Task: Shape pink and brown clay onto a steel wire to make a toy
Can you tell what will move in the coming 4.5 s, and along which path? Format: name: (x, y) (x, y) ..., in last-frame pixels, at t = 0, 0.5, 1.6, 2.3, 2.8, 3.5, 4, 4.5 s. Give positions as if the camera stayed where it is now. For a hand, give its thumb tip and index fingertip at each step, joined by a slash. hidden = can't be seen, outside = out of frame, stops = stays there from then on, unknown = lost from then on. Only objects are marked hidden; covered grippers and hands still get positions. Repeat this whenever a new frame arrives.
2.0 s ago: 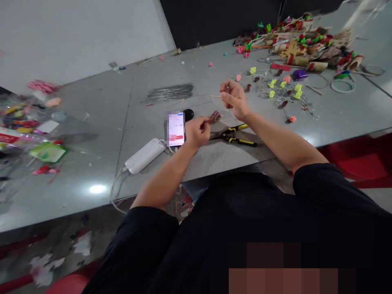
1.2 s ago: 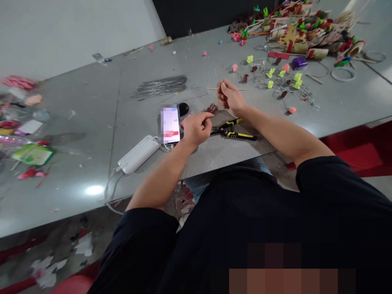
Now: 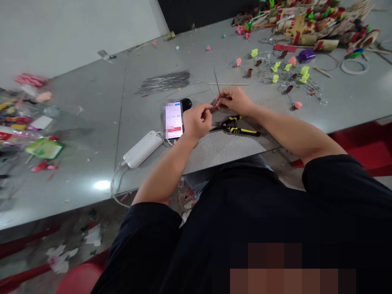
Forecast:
thin steel wire: (218, 88) (204, 99) (200, 94) (207, 93) (210, 97) (212, 100) (203, 98) hidden
left hand: (208, 111)/(213, 110) (207, 101)/(208, 102) (202, 100)/(203, 100) (211, 97)/(210, 99) (212, 99)/(212, 100) (216, 99)/(216, 100) (208, 98)/(209, 99) unknown
right hand: (214, 103)/(218, 102) (210, 114)/(211, 120) (235, 98)/(237, 85) (203, 92)/(210, 81) (203, 89)/(209, 93) (208, 76)/(208, 77) (207, 39)/(209, 32) (215, 69)/(221, 77)

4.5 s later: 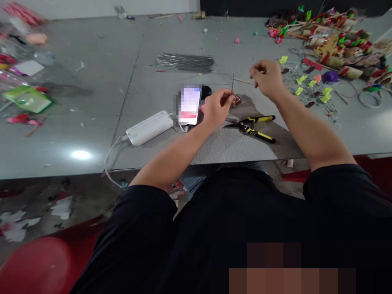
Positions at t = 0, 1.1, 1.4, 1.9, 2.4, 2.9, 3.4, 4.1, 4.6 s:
thin steel wire: hidden (237, 109) (238, 107) (236, 98) (236, 91) (243, 99) (230, 103) (231, 108) (230, 112)
right hand: (246, 65)/(248, 75) (241, 98)/(237, 102) (243, 95)/(239, 99) (250, 82)/(243, 88) (247, 83)/(243, 89) (249, 89)/(245, 96) (242, 98)/(241, 104) (243, 101)/(243, 107) (239, 105)/(239, 113)

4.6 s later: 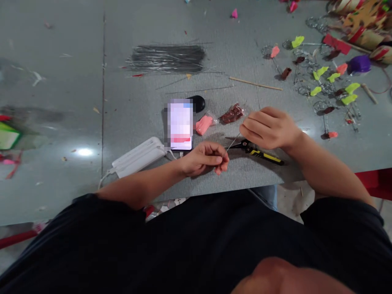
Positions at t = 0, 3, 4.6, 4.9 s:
thin steel wire: (233, 142) (249, 168) (241, 171) (237, 167)
left hand: (225, 159)/(226, 162) (230, 186)/(229, 187) (231, 196)/(230, 190) (230, 191)/(229, 183)

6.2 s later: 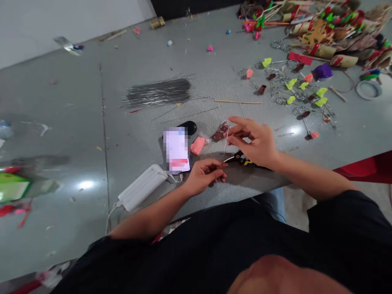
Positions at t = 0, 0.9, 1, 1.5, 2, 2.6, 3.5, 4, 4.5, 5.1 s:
thin steel wire: (226, 145) (229, 151) (229, 151) (221, 151) (218, 149) (215, 148) (210, 156) (217, 169) (219, 173) (216, 165)
left hand: (228, 171)/(225, 168) (230, 176)/(227, 174) (230, 175)/(228, 174) (221, 174)/(221, 173) (215, 168)/(217, 166) (212, 165)/(213, 168) (215, 171)/(214, 175) (223, 180)/(221, 180) (220, 177)/(218, 181) (215, 168)/(211, 172)
right hand: (227, 140)/(225, 121) (229, 136)/(229, 134) (229, 136)/(230, 132) (224, 133)/(220, 128) (223, 140)/(230, 134) (223, 141)/(235, 146) (218, 153)/(230, 157) (219, 165)/(218, 166) (220, 166)/(226, 168) (219, 160)/(220, 163)

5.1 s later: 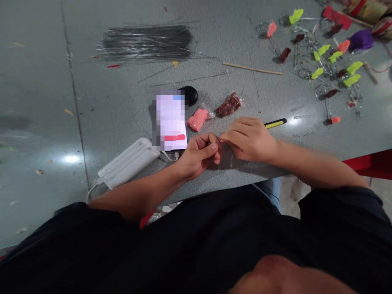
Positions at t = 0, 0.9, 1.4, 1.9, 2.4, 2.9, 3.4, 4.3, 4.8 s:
left hand: (221, 146)/(213, 152) (224, 154)/(216, 159) (225, 146)/(222, 149) (223, 149)/(222, 150) (224, 145)/(219, 153) (223, 148)/(222, 152) (222, 143)/(219, 150) (219, 138)/(217, 148) (221, 149)/(219, 151)
right hand: (225, 138)/(225, 142) (220, 148)/(237, 148) (227, 133)/(235, 141) (224, 138)/(227, 139) (223, 139)/(226, 138) (226, 134)/(224, 137) (224, 136)/(227, 137) (226, 130)/(231, 132) (223, 137)/(233, 139)

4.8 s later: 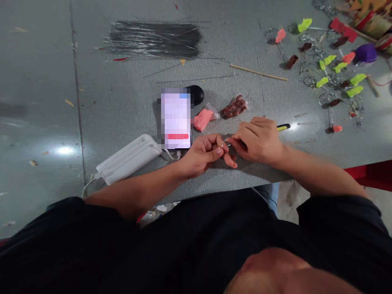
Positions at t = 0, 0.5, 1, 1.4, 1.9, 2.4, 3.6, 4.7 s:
thin steel wire: (225, 144) (217, 136) (219, 131) (221, 132) (222, 132) (222, 135) (224, 136) (227, 136)
left hand: (227, 151)/(223, 153) (224, 140)/(218, 146) (217, 134)/(215, 138) (219, 133)/(217, 141) (222, 140)/(222, 142) (220, 139)/(220, 147) (222, 141)/(225, 141) (222, 136)/(223, 139)
right hand: (228, 139)/(237, 141) (230, 129)/(232, 116) (222, 128)/(233, 136) (228, 130)/(227, 137) (231, 127)/(230, 133) (228, 131)/(225, 133) (234, 134)/(218, 130) (233, 138)/(230, 132)

